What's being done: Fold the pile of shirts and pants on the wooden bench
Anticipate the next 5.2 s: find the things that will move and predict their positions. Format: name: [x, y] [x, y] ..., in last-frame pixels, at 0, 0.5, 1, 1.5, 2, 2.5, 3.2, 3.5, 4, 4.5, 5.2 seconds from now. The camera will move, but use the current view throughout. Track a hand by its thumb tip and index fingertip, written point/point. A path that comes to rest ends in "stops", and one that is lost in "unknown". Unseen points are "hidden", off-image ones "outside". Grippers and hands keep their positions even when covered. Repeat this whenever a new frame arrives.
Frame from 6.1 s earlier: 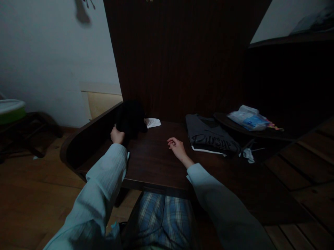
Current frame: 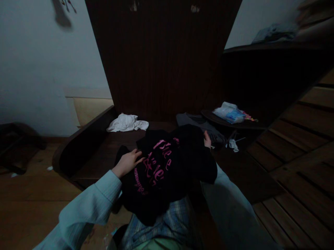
black T-shirt with pink lettering: [163, 169] [160, 173] [160, 174] [152, 179] [164, 189] [170, 183] [183, 168] [184, 167] [169, 173] [169, 173] [156, 168]
left hand: [144, 158]/[141, 159] [136, 156]/[133, 161] [132, 180]/[137, 160] [118, 174]/[130, 168] [147, 144]/[153, 141] [140, 163]/[138, 163] [165, 193]/[164, 185] [154, 171]/[157, 167] [132, 134]/[128, 126] [140, 158]/[139, 158] [122, 137]/[123, 136]
right hand: [204, 129]/[193, 130] [200, 155]/[196, 151] [195, 147]/[193, 148] [150, 156]/[143, 152] [153, 161]/[149, 146] [172, 146]/[171, 140] [191, 130]/[189, 131] [211, 122]/[208, 122] [200, 138]/[198, 133] [191, 146]/[189, 144] [188, 169]/[185, 158]

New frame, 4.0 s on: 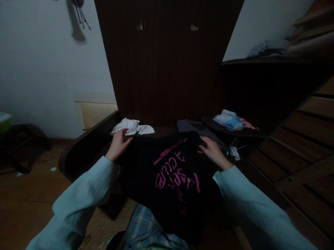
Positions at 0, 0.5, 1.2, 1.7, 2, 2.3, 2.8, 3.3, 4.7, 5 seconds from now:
black T-shirt with pink lettering: [167, 177] [168, 178] [156, 172] [157, 170] [155, 167] [153, 169] [142, 162] [142, 159] [153, 154] [154, 154]
left hand: [134, 137]/[130, 130] [140, 161]/[139, 161] [124, 140]/[125, 139] [153, 196]/[159, 178] [147, 182]/[153, 177] [137, 167]/[141, 169] [125, 155]/[128, 152] [130, 189]/[137, 177] [124, 180]/[123, 164] [126, 181]/[126, 170]
right hand: [199, 143]/[197, 138] [190, 151]/[188, 149] [187, 174]/[184, 163] [182, 153]/[178, 149] [182, 152]/[178, 147] [183, 153]/[178, 151] [174, 162]/[171, 158] [185, 162]/[175, 161] [190, 172]/[196, 176] [185, 172]/[185, 164]

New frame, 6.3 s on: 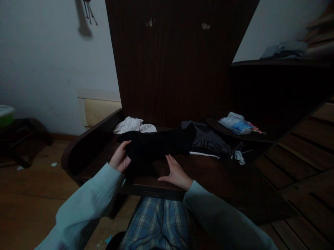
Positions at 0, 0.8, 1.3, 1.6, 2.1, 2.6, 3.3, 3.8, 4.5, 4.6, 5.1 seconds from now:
black T-shirt with pink lettering: [156, 149] [163, 148] [165, 149] [173, 168] [178, 174] [165, 174] [166, 181] [160, 180] [161, 187] [161, 188] [162, 182]
left hand: [132, 142]/[137, 140] [157, 141]/[166, 140] [134, 137]/[139, 135] [142, 146]/[142, 141] [144, 166]/[144, 153] [130, 144]/[124, 151] [146, 161]/[148, 151] [126, 135]/[129, 130] [140, 154]/[138, 150] [137, 154]/[134, 152] [137, 158]/[141, 152]

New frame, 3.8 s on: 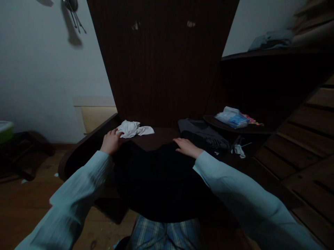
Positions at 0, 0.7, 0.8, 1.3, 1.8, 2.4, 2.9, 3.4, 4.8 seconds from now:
black T-shirt with pink lettering: [161, 181] [162, 188] [162, 189] [162, 183] [161, 180] [158, 184] [156, 181] [157, 182] [159, 184]
left hand: [123, 138]/[125, 134] [139, 157]/[137, 152] [136, 157]/[132, 155] [136, 161]/[139, 154] [135, 150]/[139, 139] [145, 160]/[144, 161] [111, 167]/[108, 174] [119, 156]/[108, 146] [123, 179]/[123, 174]
right hand: [176, 149]/[172, 141] [174, 159]/[176, 154] [176, 159]/[177, 157] [181, 128]/[185, 128] [170, 157]/[169, 142] [163, 159]/[161, 150] [163, 150]/[163, 144] [163, 151]/[163, 144] [157, 157]/[156, 148]

